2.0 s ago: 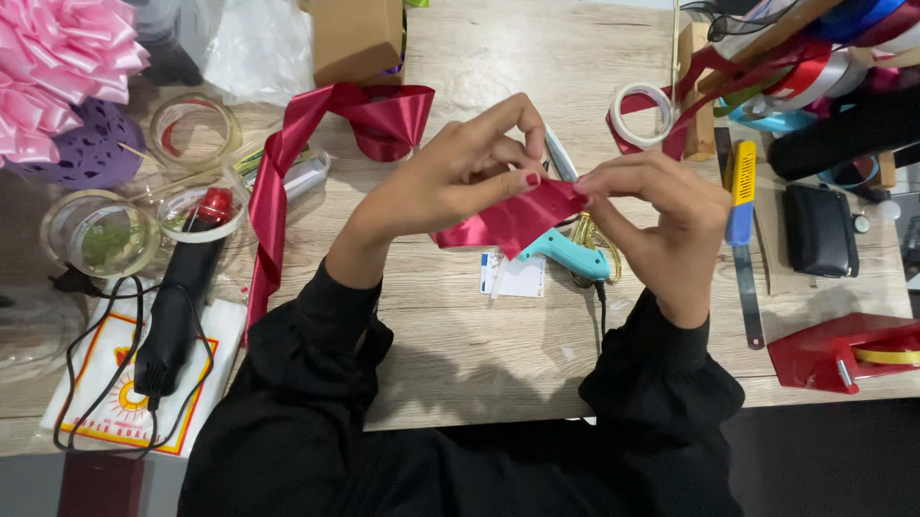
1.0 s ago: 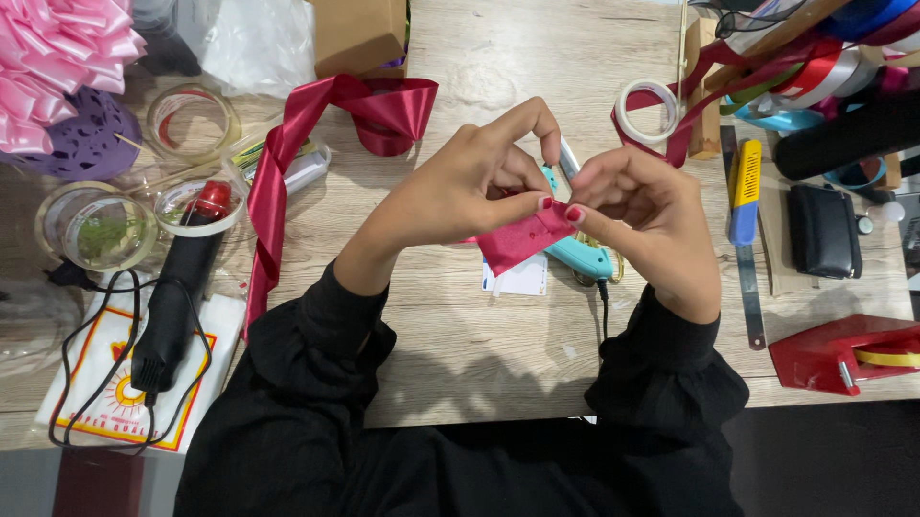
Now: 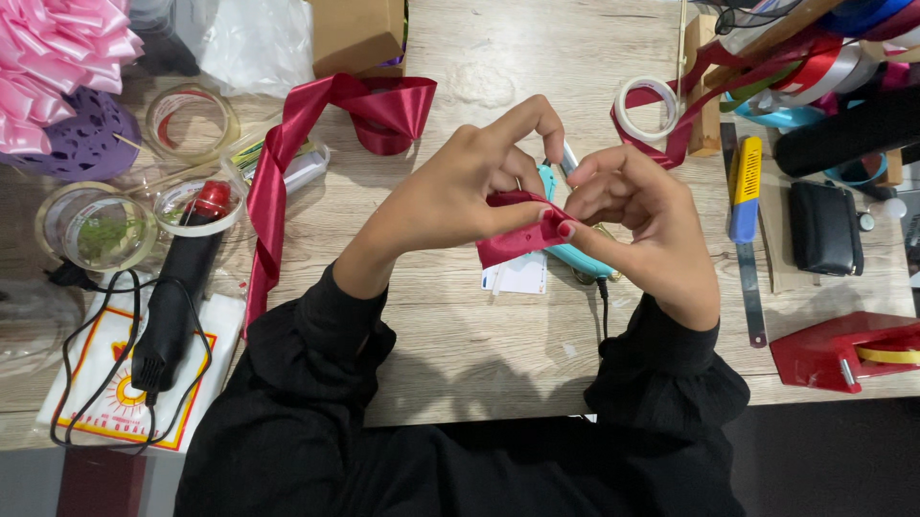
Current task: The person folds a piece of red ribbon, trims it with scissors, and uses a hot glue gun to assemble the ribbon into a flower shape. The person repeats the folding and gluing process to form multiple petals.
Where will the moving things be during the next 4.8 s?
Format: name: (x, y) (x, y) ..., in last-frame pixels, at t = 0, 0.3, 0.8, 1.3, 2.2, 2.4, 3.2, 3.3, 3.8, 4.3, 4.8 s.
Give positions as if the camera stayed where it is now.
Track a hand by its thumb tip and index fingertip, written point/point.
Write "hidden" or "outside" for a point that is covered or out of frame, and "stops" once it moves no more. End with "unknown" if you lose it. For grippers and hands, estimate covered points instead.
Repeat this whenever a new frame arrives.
folded red ribbon petal: (526, 233) (529, 238) (532, 244) (529, 250) (529, 251) (530, 251) (527, 256) (527, 256) (526, 257) (524, 253) (527, 244)
left hand: (549, 214)/(547, 166) (553, 219)/(554, 175) (553, 222)/(560, 183) (554, 226)/(567, 179) (554, 226)/(574, 188) (555, 224)/(573, 189) (556, 241)/(577, 190) (559, 243)/(577, 189) (558, 242)/(579, 195) (552, 236)/(567, 187) (561, 225)/(565, 175)
right hand: (557, 225)/(573, 183) (553, 232)/(570, 192) (553, 242)/(571, 199) (550, 244)/(582, 197) (556, 256)/(585, 196) (552, 251)/(587, 199) (547, 261)/(582, 200) (547, 261)/(579, 199) (545, 262)/(579, 200) (543, 255)/(576, 193) (556, 235)/(602, 174)

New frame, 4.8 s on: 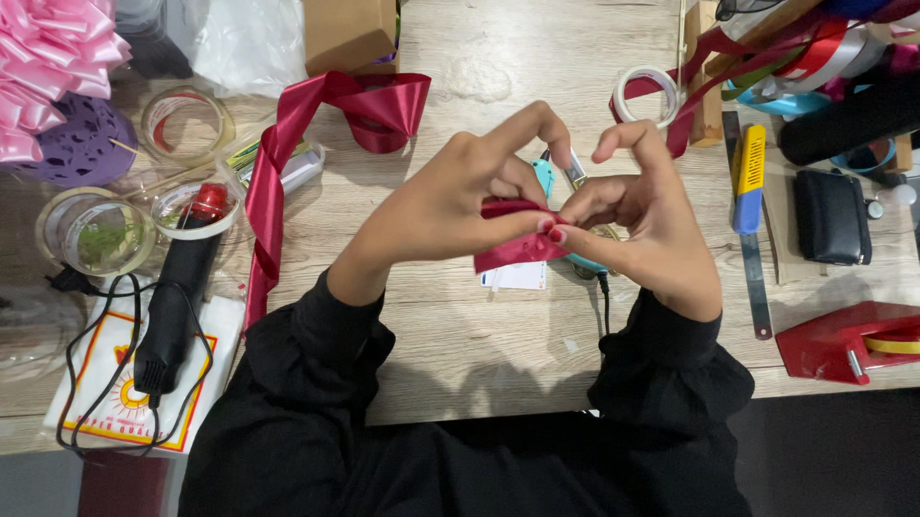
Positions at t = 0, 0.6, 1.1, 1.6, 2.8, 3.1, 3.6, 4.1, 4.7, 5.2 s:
folded red ribbon petal: (523, 241) (583, 211) (579, 216) (576, 221) (575, 228) (575, 230) (574, 232) (583, 226) (582, 228) (575, 235)
left hand: (557, 221)/(559, 170) (562, 210)/(593, 189) (575, 234)/(585, 192) (579, 233)/(586, 184) (568, 245)/(595, 168) (571, 243)/(594, 167) (565, 247)/(589, 159) (574, 234)/(593, 144) (581, 245)/(598, 156) (567, 242)/(600, 165)
right hand: (553, 230)/(598, 167) (608, 208)/(690, 155) (596, 214)/(674, 160) (592, 225)/(670, 165) (591, 229)/(668, 174) (593, 230)/(662, 174) (588, 234)/(657, 179) (593, 227)/(679, 169) (586, 227)/(665, 164) (582, 242)/(639, 164)

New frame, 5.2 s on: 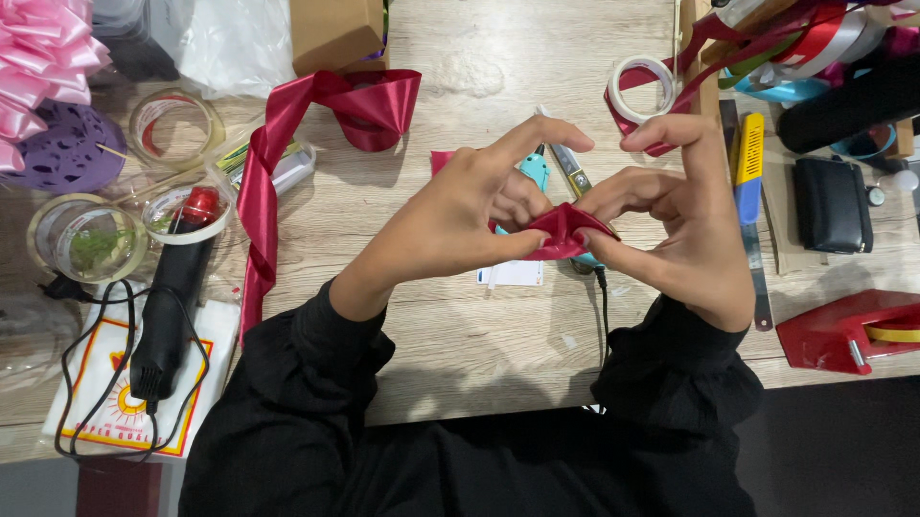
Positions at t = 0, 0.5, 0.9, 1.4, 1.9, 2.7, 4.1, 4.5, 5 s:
folded red ribbon petal: (565, 231) (561, 238) (546, 189) (540, 174) (518, 165) (520, 175) (524, 180) stops
turquoise hot glue gun: (535, 175) (535, 175) (535, 175) (541, 228) (651, 235) (618, 281) (611, 277) (611, 276) (633, 284)
left hand: (557, 238)/(588, 159) (567, 249)/(593, 168) (524, 203)/(555, 160) (516, 192)/(559, 159) (492, 184)/(538, 150) (495, 195)/(556, 166) (502, 193)/(563, 178) (498, 193)/(558, 176) (501, 198)/(560, 164)
right hand: (573, 238)/(629, 156) (569, 246)/(614, 158) (594, 209)/(618, 145) (563, 256)/(568, 204) (646, 240)/(604, 225) (601, 314)/(590, 284) (600, 303)/(588, 285) (599, 303)/(591, 286) (617, 321)/(597, 278)

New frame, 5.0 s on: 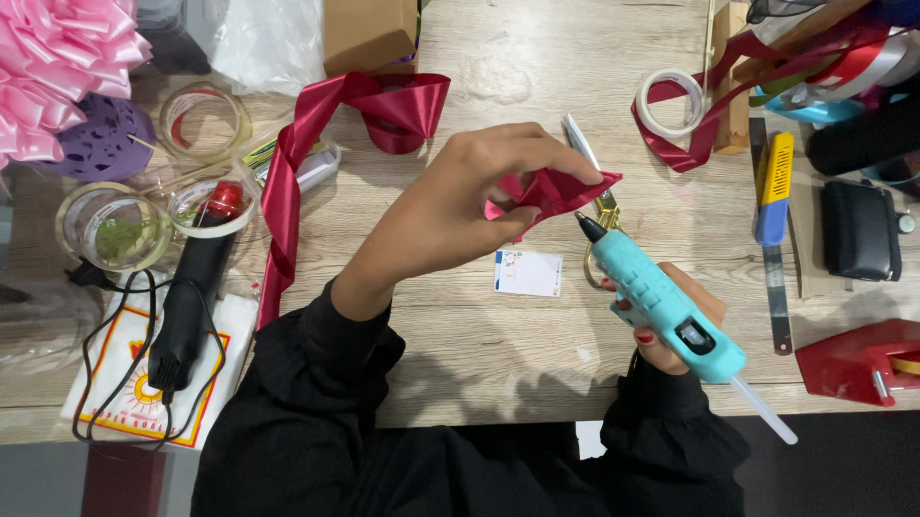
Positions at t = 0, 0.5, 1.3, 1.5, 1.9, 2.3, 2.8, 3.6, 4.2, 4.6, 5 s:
folded red ribbon petal: (559, 192) (563, 199) (557, 195) (555, 191) (565, 173) (571, 179) (637, 201) (634, 161) (638, 155) (638, 155) (644, 167)
turquoise hot glue gun: (660, 302) (654, 295) (647, 295) (653, 294) (598, 221) (585, 228) (644, 282) stops
left hand: (531, 208)/(597, 178) (545, 215)/(604, 189) (532, 210)/(597, 188) (518, 209)/(589, 179) (532, 197)/(590, 151) (547, 207)/(582, 139) (624, 240)/(653, 165) (617, 199)/(614, 151) (640, 212)/(627, 146) (632, 206)/(624, 146) (627, 206)/(629, 164)
right hand: (640, 338)/(619, 292) (633, 328)/(616, 295) (630, 326)/(614, 295) (637, 328)/(617, 296) (607, 255)/(624, 213) (590, 253)/(604, 204) (626, 235)/(619, 252) (641, 208)/(653, 212) (645, 191)/(716, 207) (648, 194)/(725, 206) (637, 199)/(740, 203)

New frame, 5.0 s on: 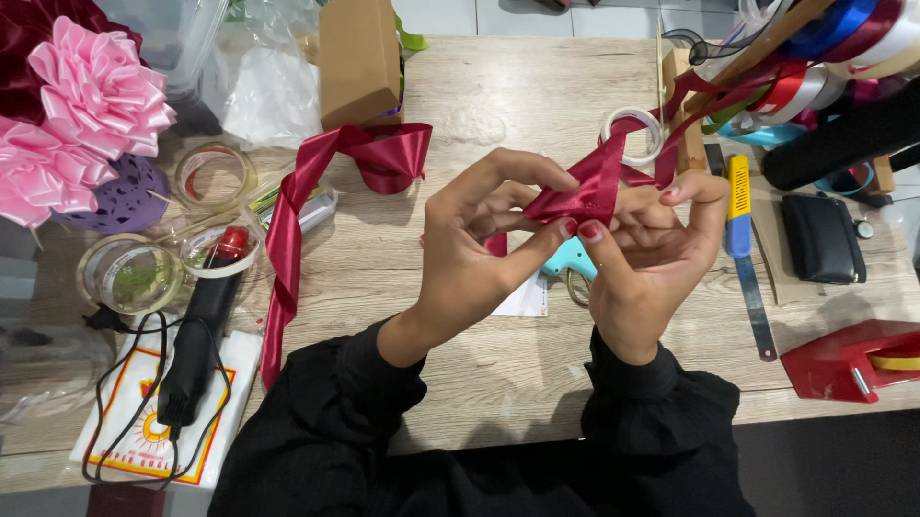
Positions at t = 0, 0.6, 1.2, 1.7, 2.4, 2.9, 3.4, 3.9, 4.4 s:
folded red ribbon petal: (585, 188) (591, 190) (596, 190) (603, 195) (595, 188) (585, 191) (563, 211) (560, 239) (570, 265)
left hand: (574, 221)/(567, 185) (580, 221)/(571, 189) (586, 225)/(578, 188) (580, 227)/(585, 188) (575, 225)/(579, 186) (572, 223)/(568, 180) (557, 209)/(566, 180) (560, 225)/(582, 220) (576, 243)/(585, 248)
right hand: (586, 216)/(671, 213) (595, 212)/(680, 208) (592, 212)/(681, 203) (591, 216)/(669, 206) (602, 210)/(691, 208) (592, 219)/(683, 195) (578, 237)/(634, 187) (594, 231)/(593, 229) (584, 258)/(595, 245)

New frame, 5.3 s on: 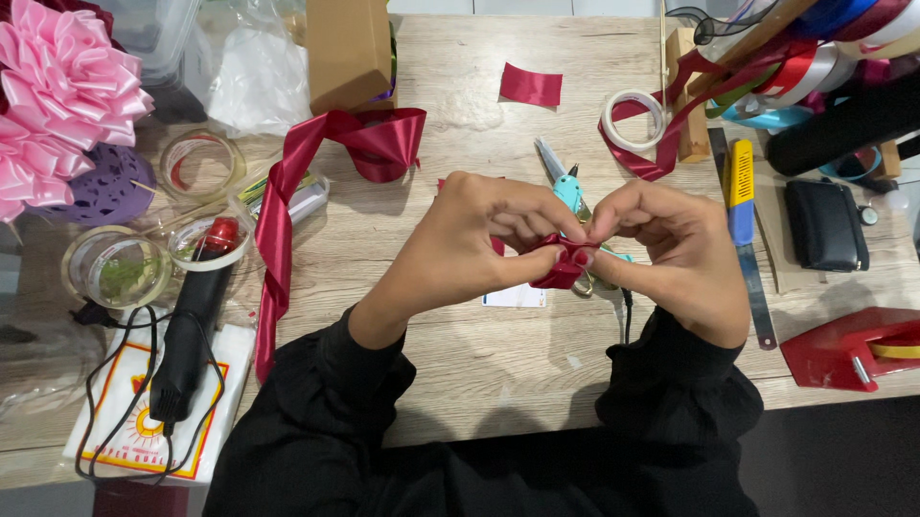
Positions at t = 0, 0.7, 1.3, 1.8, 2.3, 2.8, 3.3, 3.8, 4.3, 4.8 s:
folded red ribbon petal: (565, 263) (503, 203) (466, 219) (433, 202) (473, 198) (539, 246) (533, 258) (525, 260) (517, 261) (515, 270)
cut red ribbon piece: (530, 85) (530, 85) (530, 85) (469, 168) (430, 286) (387, 272) (299, 244) stops
stack of red ribbon pieces: (493, 244) (493, 244) (493, 244) (475, 180) (425, 345) stops
left hand: (571, 251)/(587, 240) (506, 195)/(515, 174) (474, 219)/(471, 204) (456, 215)/(450, 205) (463, 190)/(450, 165) (536, 230)/(536, 215) (534, 243)/(536, 220) (523, 243)/(535, 206) (510, 239)/(527, 206) (518, 243)/(534, 217)
right hand: (579, 255)/(598, 239) (558, 238)/(535, 214) (497, 162)/(502, 111) (472, 247)/(450, 204) (456, 349)/(417, 330) (554, 245)/(545, 215) (536, 252)/(551, 256) (526, 255)/(535, 259) (530, 259)/(525, 254) (529, 265)/(525, 261)

